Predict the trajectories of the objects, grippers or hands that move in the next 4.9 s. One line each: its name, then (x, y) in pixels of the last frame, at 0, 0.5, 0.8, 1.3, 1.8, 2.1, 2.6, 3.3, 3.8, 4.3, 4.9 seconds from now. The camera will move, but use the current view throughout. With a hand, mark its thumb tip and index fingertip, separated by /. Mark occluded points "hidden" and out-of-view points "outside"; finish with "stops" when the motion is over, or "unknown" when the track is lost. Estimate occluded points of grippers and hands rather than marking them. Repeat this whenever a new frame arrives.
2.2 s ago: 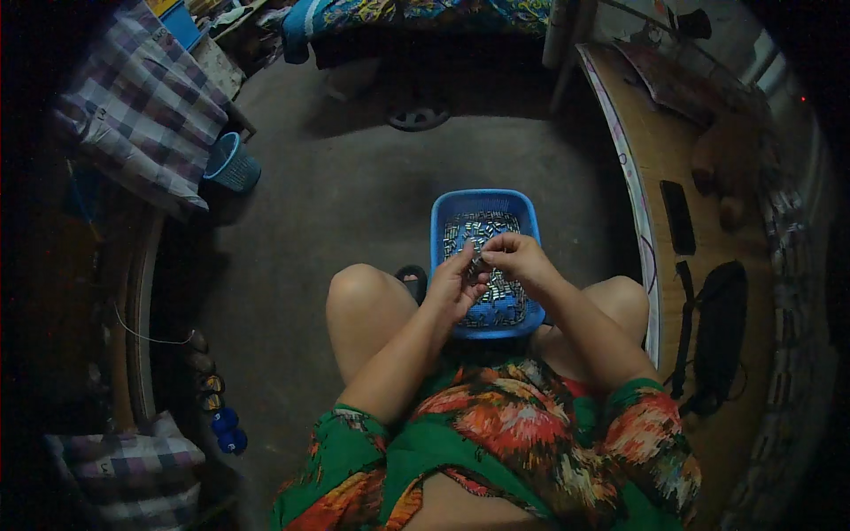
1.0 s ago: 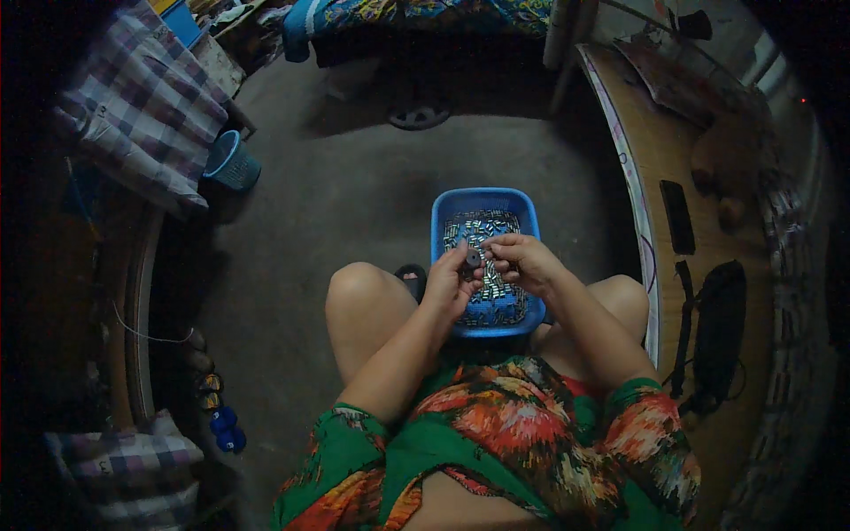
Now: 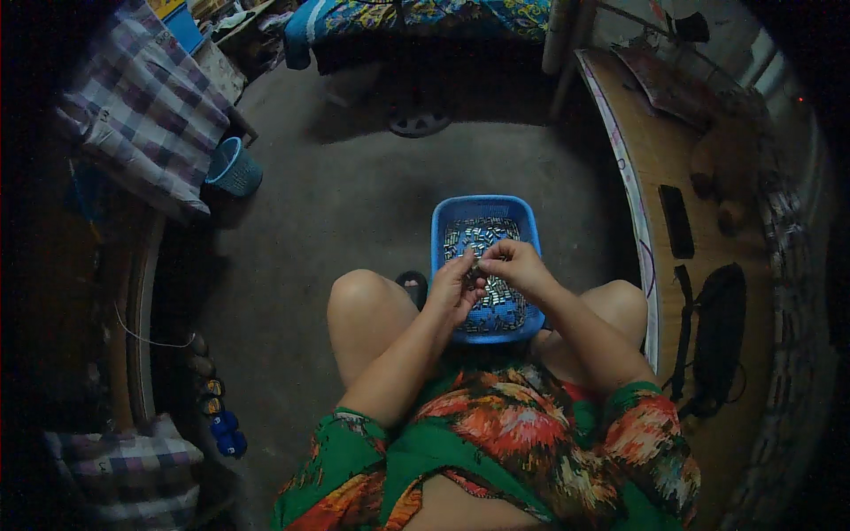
right hand: (483, 263)/(485, 261) (497, 249)/(492, 251) (495, 249)/(492, 255) (495, 251)/(486, 250) (488, 257)/(486, 257) (483, 262)/(484, 262) (495, 257)/(487, 254) (491, 255)/(488, 255) (483, 263)/(483, 260) (481, 268)/(482, 262) (494, 254)/(496, 262)

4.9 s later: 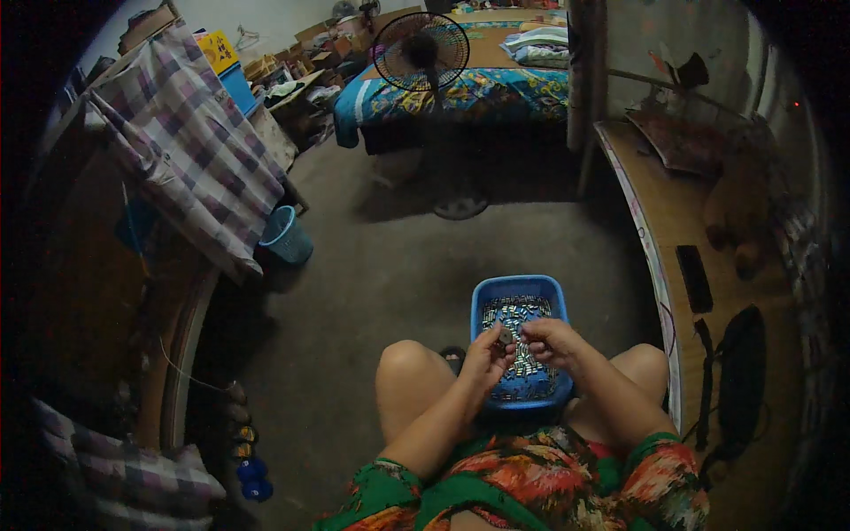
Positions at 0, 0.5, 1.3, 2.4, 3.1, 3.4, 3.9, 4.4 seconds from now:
left hand: (496, 323)/(506, 331) (480, 313)/(491, 321) (482, 317)/(492, 324) (514, 333)/(526, 341) (489, 319)/(502, 321) (491, 322)/(502, 325) (497, 327)/(506, 325) (500, 326)/(509, 327)
right hand: (525, 325)/(527, 333) (521, 318)/(515, 327) (523, 316)/(517, 324) (532, 306)/(524, 303) (524, 320)/(521, 322) (523, 321)/(518, 319) (518, 325)/(515, 325) (516, 330)/(516, 329)

